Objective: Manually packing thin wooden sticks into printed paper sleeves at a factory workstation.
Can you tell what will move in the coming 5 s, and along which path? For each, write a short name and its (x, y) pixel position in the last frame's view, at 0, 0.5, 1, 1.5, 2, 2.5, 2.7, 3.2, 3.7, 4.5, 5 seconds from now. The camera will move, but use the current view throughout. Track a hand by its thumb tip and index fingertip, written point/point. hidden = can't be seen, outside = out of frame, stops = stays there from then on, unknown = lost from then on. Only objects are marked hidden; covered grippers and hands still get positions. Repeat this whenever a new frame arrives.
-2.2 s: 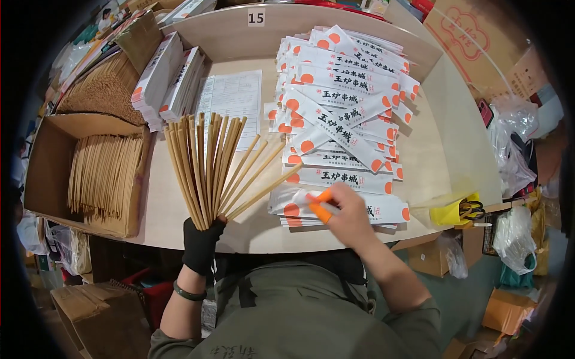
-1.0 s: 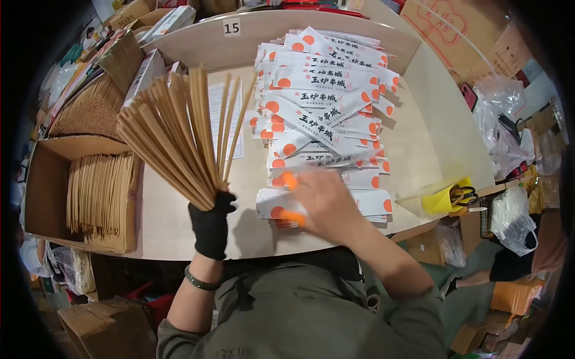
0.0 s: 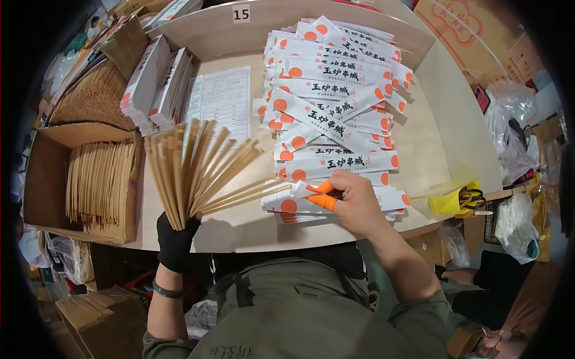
bundle of wooden sticks: (193, 172) (212, 184) (207, 146) (194, 170) (215, 188) (208, 149) (203, 160) (223, 184) (202, 150) (202, 177) (210, 132)
printed white paper sleeve: (352, 195) (345, 196) (339, 160) (339, 160) (339, 160) (339, 160) (339, 160) (339, 160) hidden hidden hidden
printed white paper sleeve: hidden hidden (347, 204) (348, 204) (354, 200) (334, 146) stops
printed white paper sleeve: hidden hidden hidden hidden hidden (347, 205) (347, 208) (348, 197) (338, 162) stops
printed white paper sleeve: hidden hidden hidden hidden hidden hidden hidden hidden (345, 204) (353, 193) (332, 187)
left hand: (199, 216)/(190, 207) (207, 213)/(199, 202) (226, 196)/(226, 198) (210, 214)/(206, 211) (207, 219)/(198, 210) (229, 200)/(230, 200) (225, 206)/(222, 209) (208, 218)/(204, 212) (224, 198)/(224, 199) (209, 224)/(205, 217) (249, 199)/(252, 190)
right hand: (314, 201)/(319, 196) (303, 207)/(300, 198) (307, 220)/(307, 213) (310, 212)/(314, 206) (311, 207)/(316, 201) (310, 219)/(307, 209) (309, 214)/(310, 209) (309, 212)/(314, 202) (308, 220)/(305, 210) (319, 203)/(327, 198) (280, 216)/(278, 205)

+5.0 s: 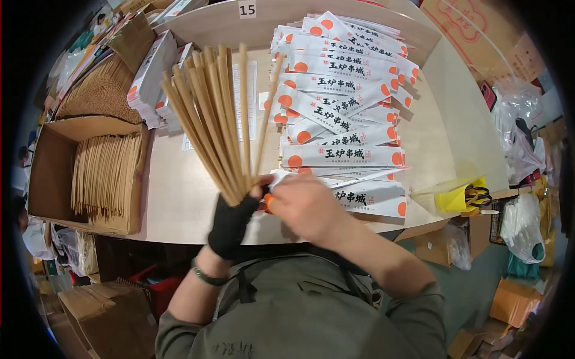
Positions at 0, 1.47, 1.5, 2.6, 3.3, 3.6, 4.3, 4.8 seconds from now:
bundle of wooden sticks: (216, 124) (201, 122) (201, 124) (205, 132) (203, 145) (203, 156) (215, 165) (209, 134)
printed white paper sleeve: (337, 180) (347, 163) (347, 163) hidden hidden hidden hidden hidden
printed white paper sleeve: hidden hidden hidden (346, 184) (334, 129) stops
printed white paper sleeve: hidden hidden hidden hidden (350, 200) (352, 196) (353, 182) (336, 146)
left hand: (254, 191)/(257, 183) (235, 171)/(238, 172) (232, 173)/(232, 176) (232, 195)/(234, 185) (229, 187)/(227, 191) (225, 205)/(224, 205) (216, 212)/(217, 208) (232, 183)/(235, 184)
right hand: (284, 208)/(282, 197) (308, 191)/(305, 171) (311, 204)/(308, 185) (300, 204)/(299, 193) (317, 220)/(306, 208) (317, 205)/(322, 199) (318, 198)/(321, 187) (308, 215)/(310, 208)

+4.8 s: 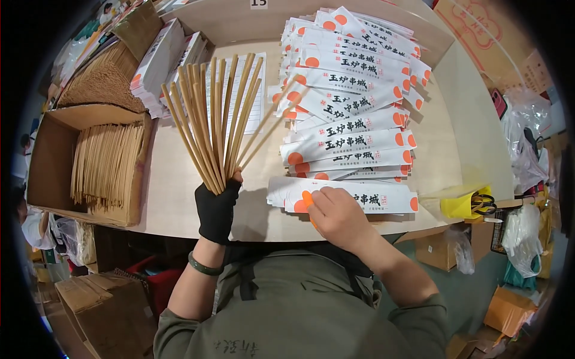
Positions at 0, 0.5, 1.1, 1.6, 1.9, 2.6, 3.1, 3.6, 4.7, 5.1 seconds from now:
bundle of wooden sticks: (214, 126) (195, 150) (196, 121) (210, 153) (204, 151) (220, 99) (217, 132) (200, 144) (214, 146) (215, 111)
printed white paper sleeve: (354, 201) (368, 183) (344, 150) (344, 150) (344, 150) hidden hidden hidden hidden hidden
printed white paper sleeve: hidden hidden hidden (363, 193) (366, 173) (349, 151) hidden hidden hidden hidden
printed white paper sleeve: hidden hidden hidden hidden hidden hidden (354, 199) (364, 165) (375, 172) (346, 163)
left hand: (236, 177)/(238, 178) (217, 200)/(215, 202) (234, 175)/(237, 177) (231, 191)/(230, 191) (216, 209)/(219, 202) (248, 159)/(255, 152) (234, 173)/(234, 174) (219, 196)/(216, 194) (202, 205)/(201, 208) (257, 164)/(260, 163)
right hand: (313, 212)/(315, 206) (328, 185)/(335, 185) (312, 195)/(310, 175) (321, 201)/(325, 195) (336, 171)/(345, 167) (297, 191)/(296, 180) (323, 213)/(327, 212) (337, 164)/(350, 165) (348, 185)/(349, 180) (301, 187)/(300, 170)

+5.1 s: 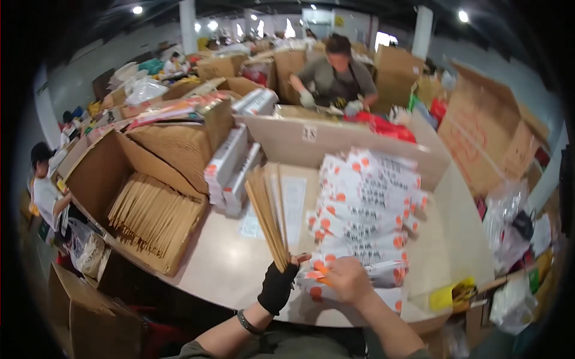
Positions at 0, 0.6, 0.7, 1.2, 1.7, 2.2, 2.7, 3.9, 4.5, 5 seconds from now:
bundle of wooden sticks: (270, 220) (279, 250) (263, 245) (258, 247) (255, 262) (247, 276) (241, 275) (253, 220) (254, 244) (252, 256)
printed white paper sleeve: (355, 271) (356, 265) (357, 264) (358, 259) (358, 259) (358, 259) (358, 259) (358, 259) hidden hidden
printed white paper sleeve: hidden hidden hidden (356, 298) (366, 283) (367, 285) (367, 285) (351, 279) (356, 260) (356, 260)
printed white paper sleeve: hidden hidden hidden hidden hidden hidden hidden hidden (358, 288) (366, 279)
left hand: (293, 264)/(294, 264) (279, 282)/(275, 279) (263, 277)/(258, 275) (259, 277)/(257, 277) (257, 291)/(253, 287) (248, 294)/(241, 290) (243, 293)/(239, 286) (279, 261)/(288, 262) (254, 274)/(254, 277) (244, 287)/(244, 285)
right hand: (322, 285)/(323, 273) (290, 280)/(302, 256) (315, 291)/(323, 272) (327, 305)/(328, 299) (336, 280)/(343, 281) (337, 282)/(342, 280) (337, 287)/(342, 283) (311, 285)/(313, 277) (328, 301)/(330, 296) (339, 285)/(351, 285)

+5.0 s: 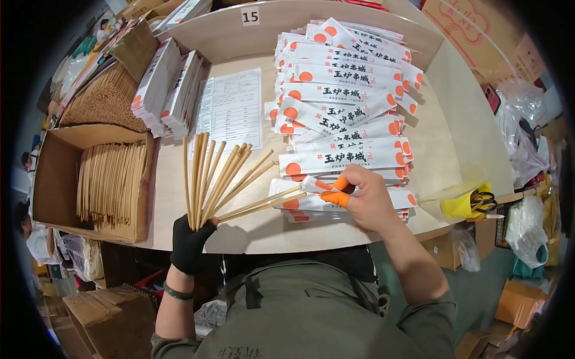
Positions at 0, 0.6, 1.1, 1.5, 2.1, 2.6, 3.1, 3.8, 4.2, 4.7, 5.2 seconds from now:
bundle of wooden sticks: (211, 182) (210, 130) (211, 158) (213, 171) (224, 179) (221, 182) (275, 153) (221, 176) (202, 183) (205, 177) (239, 165)
printed white paper sleeve: (359, 193) (334, 186) (338, 148) stops
printed white paper sleeve: hidden hidden (352, 214) (359, 198) (363, 200) (352, 195) (340, 185) (343, 164) (343, 164) (343, 164) hidden
printed white paper sleeve: hidden hidden hidden hidden hidden hidden hidden (357, 207) (362, 206) (361, 201) (337, 168)
left hand: (212, 224)/(212, 221) (250, 184)/(259, 183) (225, 199)/(227, 202) (222, 217)/(221, 219) (227, 222)/(225, 224) (225, 217)/(226, 209) (282, 204)/(283, 196) (234, 216)/(236, 220) (218, 225)/(216, 227) (215, 216)/(216, 211) (227, 199)/(224, 191)
right hand: (325, 197)/(342, 195) (288, 208)/(288, 192) (318, 217)/(317, 210) (330, 191)/(336, 190) (331, 202)/(336, 199) (317, 213)/(321, 204) (320, 224)/(309, 183) (325, 224)/(327, 220) (324, 206)/(332, 205) (321, 215)/(321, 205) (322, 222)/(319, 212)

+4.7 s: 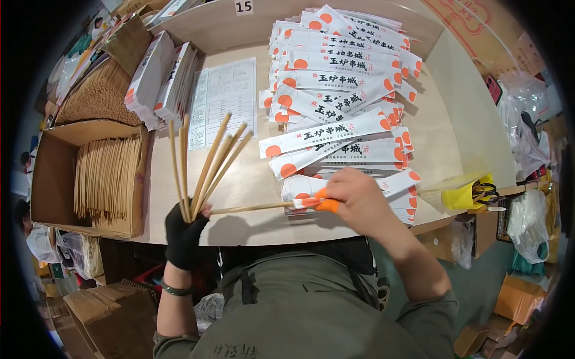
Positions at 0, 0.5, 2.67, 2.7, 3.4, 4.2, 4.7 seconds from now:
bundle of wooden sticks: (198, 169) (233, 156) (239, 143) (235, 143) (213, 175) (224, 176) (227, 140)
printed white paper sleeve: (358, 190) (332, 155) stops
printed white paper sleeve: hidden (351, 194) (358, 149) stops
printed white paper sleeve: hidden hidden (351, 199) (351, 199) (364, 195) (360, 185) (342, 116)
left hand: (209, 208)/(210, 203) (221, 190)/(219, 182) (231, 184)/(229, 185) (230, 185)/(231, 186) (228, 215)/(227, 216) (222, 211)/(227, 207) (231, 179)/(241, 181)
right hand: (316, 206)/(317, 194) (319, 212)/(315, 202) (320, 215)/(305, 186) (319, 215)/(304, 190) (324, 194)/(333, 191) (307, 211)/(304, 198) (318, 215)/(314, 205)

